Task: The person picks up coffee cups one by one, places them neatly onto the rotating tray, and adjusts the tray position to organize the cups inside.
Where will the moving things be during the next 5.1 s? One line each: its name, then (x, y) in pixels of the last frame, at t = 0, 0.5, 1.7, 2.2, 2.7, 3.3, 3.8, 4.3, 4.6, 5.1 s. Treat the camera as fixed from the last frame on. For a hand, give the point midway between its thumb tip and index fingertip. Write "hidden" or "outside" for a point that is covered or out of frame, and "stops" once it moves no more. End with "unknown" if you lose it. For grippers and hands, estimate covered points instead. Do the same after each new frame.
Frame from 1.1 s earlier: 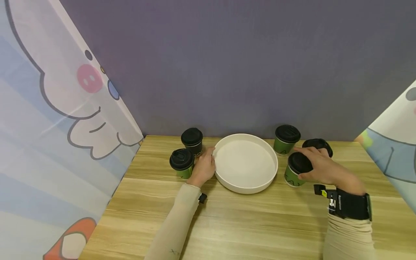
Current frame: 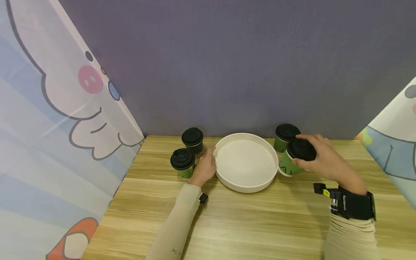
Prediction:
green coffee cup with black lid: (296, 157) (286, 152) (257, 156) (247, 161) (242, 162) (234, 161) (232, 161) (233, 163) (233, 164) (229, 161)
left hand: (214, 153) (214, 153) (214, 152) (215, 152) (215, 152) (215, 152) (215, 152) (216, 152) (216, 157) (225, 166)
right hand: (298, 150) (291, 144) (258, 151) (247, 157) (241, 159) (238, 159) (237, 159) (237, 160) (236, 160) (244, 157)

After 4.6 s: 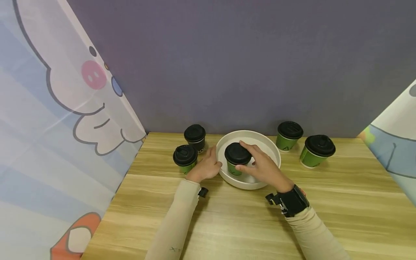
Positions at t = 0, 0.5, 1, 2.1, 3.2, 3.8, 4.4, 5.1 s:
green coffee cup with black lid: (317, 151) (317, 151) (317, 151) (314, 151) (315, 147) (299, 144) (275, 148) (256, 157)
left hand: (218, 154) (227, 163) (225, 162) (222, 161) (220, 159) (218, 156) (217, 154) (217, 151)
right hand: (239, 156) (246, 154) (284, 141) (323, 138) (322, 135) (305, 134) (279, 141) (257, 153)

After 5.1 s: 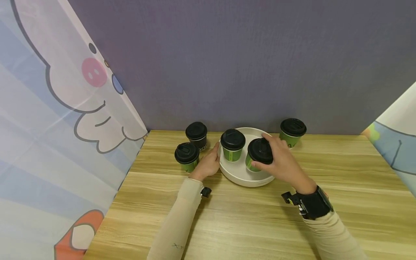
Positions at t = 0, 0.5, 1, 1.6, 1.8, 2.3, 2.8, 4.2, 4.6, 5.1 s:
green coffee cup with black lid: (258, 155) (250, 160) (244, 163) (245, 162) (237, 162) stops
left hand: (219, 149) (218, 147) (218, 147) (220, 149) (221, 152) (226, 158) (223, 158) (221, 154) stops
right hand: (259, 150) (250, 157) (244, 160) (245, 160) (250, 153) (272, 141) (287, 138) (295, 126) (295, 128) (295, 131)

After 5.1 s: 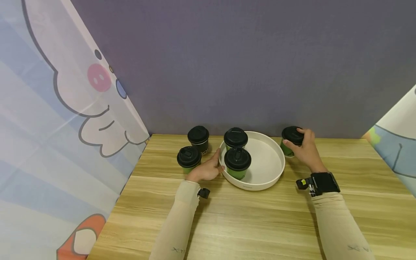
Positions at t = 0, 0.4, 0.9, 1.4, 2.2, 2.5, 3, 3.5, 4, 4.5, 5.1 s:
green coffee cup with black lid: (291, 141) (292, 143) (293, 145) (299, 137) (273, 146) (266, 151) (264, 157) (262, 160) (261, 162) (258, 162) (249, 160)
right hand: (296, 135) (297, 138) (298, 138) (305, 130) (277, 140) (269, 145) (267, 151) (263, 156) (260, 160) (258, 161) (266, 161)

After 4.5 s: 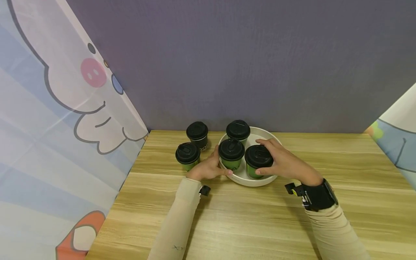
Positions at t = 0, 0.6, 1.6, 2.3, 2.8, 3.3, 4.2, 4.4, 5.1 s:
green coffee cup with black lid: (258, 162) (247, 161) stops
left hand: (225, 158) (226, 156) (223, 154) (218, 152) (219, 154) (216, 170) (190, 146) (190, 151) (192, 150)
right hand: (258, 158) (266, 158) (284, 144) (284, 144) (284, 145) (285, 147) (284, 146) (284, 147) (285, 151)

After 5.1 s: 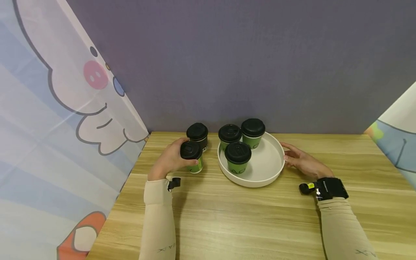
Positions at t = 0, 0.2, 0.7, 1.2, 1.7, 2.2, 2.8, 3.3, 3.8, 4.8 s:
green coffee cup with black lid: (192, 157) (195, 156) (202, 153) (205, 152) (208, 152) (209, 153) (210, 154) (212, 158) (217, 157) (232, 157)
left hand: (192, 151) (195, 151) (202, 147) (206, 146) (208, 147) (210, 148) (212, 149) (214, 152) (220, 154) (234, 154)

